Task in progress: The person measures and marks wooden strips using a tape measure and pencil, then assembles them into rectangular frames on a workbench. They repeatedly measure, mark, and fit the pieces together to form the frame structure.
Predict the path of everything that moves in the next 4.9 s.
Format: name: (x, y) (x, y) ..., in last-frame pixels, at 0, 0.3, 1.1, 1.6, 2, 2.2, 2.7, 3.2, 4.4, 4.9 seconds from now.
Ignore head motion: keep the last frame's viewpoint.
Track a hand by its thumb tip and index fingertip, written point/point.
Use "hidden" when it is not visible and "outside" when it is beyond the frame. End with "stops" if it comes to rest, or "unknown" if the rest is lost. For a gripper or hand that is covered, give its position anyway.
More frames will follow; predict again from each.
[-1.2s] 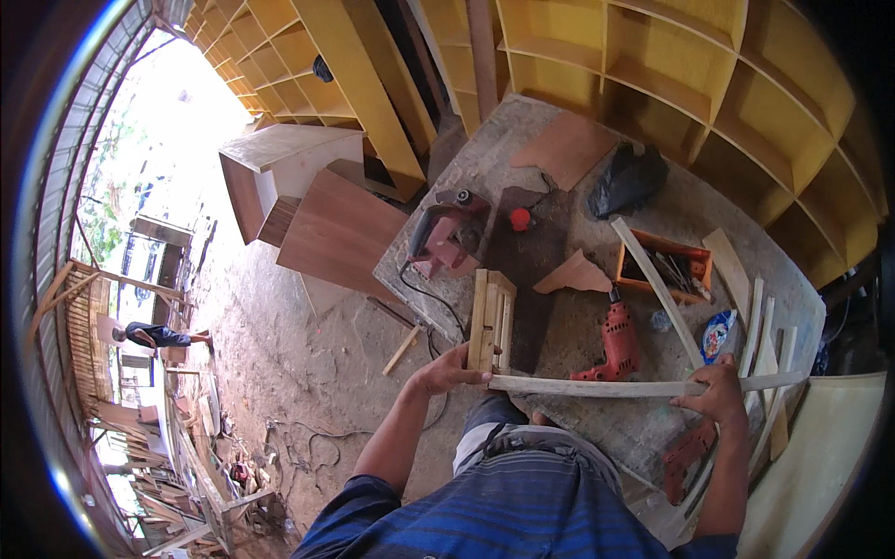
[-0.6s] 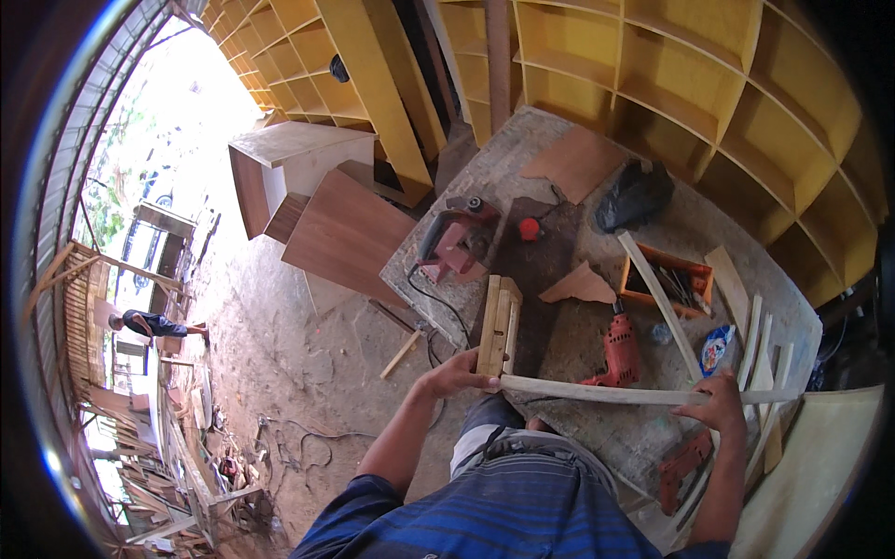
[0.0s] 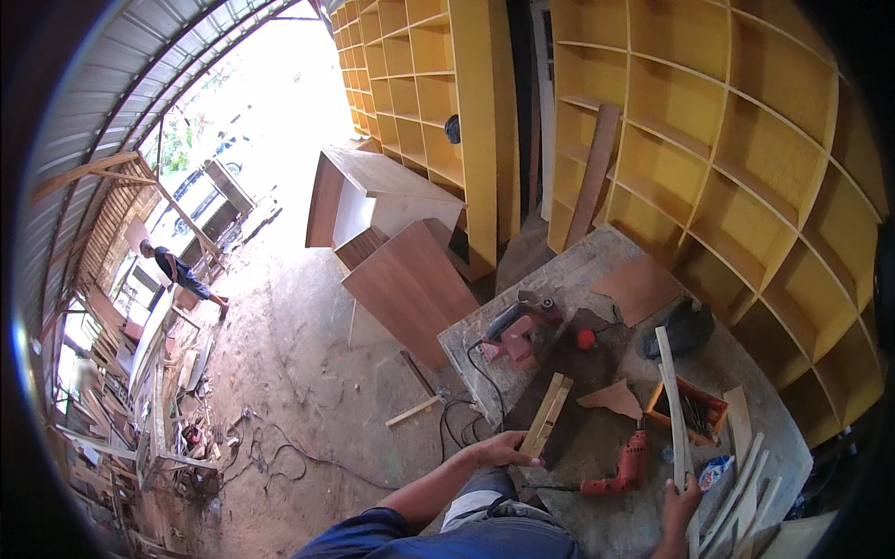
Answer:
long pale wooden strip: (680, 444) (686, 451) (700, 419) stops
small rectangular wooden frame: (555, 416) (556, 418) (553, 422) (549, 427) (554, 419) (556, 420) (602, 382) (614, 372) stops
small rectangular wooden frame: (543, 412) (544, 415) (538, 420) (532, 426) (535, 425) (538, 423) (533, 418) (537, 423) (540, 418) (534, 428)
green pencil: hidden hidden hidden hidden hidden hidden (605, 422) (609, 395) (584, 440) (581, 441)
left hand: (538, 461)/(543, 448) (548, 463)/(551, 450) (542, 454)/(549, 453) (541, 432)/(547, 436) (547, 427)/(553, 430) (548, 425)/(555, 427) (544, 401)/(547, 412) (558, 398)/(551, 407) (550, 409)/(544, 404) (529, 402)/(536, 394)
right hand: (670, 483)/(685, 475) (665, 475)/(680, 465) (695, 426)/(708, 412) (685, 443)/(706, 429) (544, 455)/(562, 449) (542, 454)/(558, 449) (591, 418)/(603, 407) (598, 410)/(604, 399) (551, 448)/(576, 437) (551, 451)/(572, 440)

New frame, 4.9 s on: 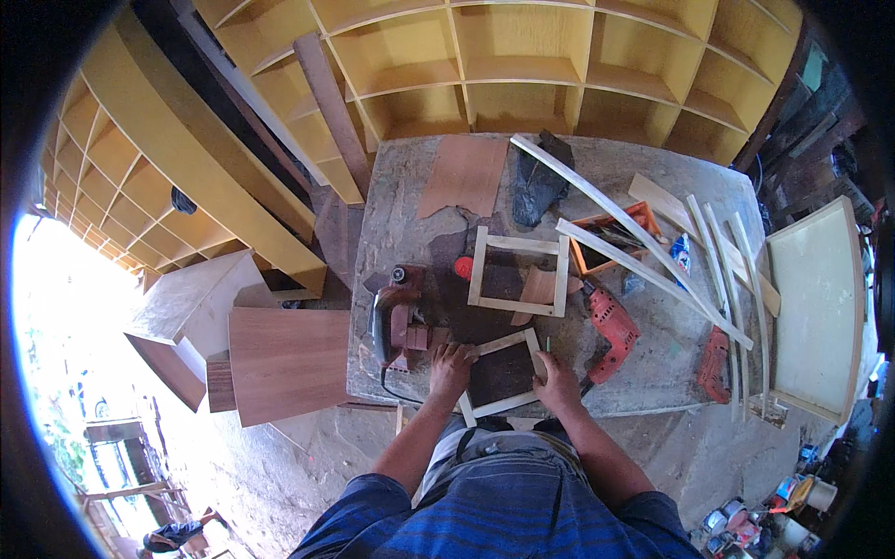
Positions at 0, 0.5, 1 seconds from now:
green pencil: (548, 345) (544, 339) (565, 332)
right hand: (535, 377)/(541, 353) (536, 340)/(541, 336) (551, 347)/(556, 341)

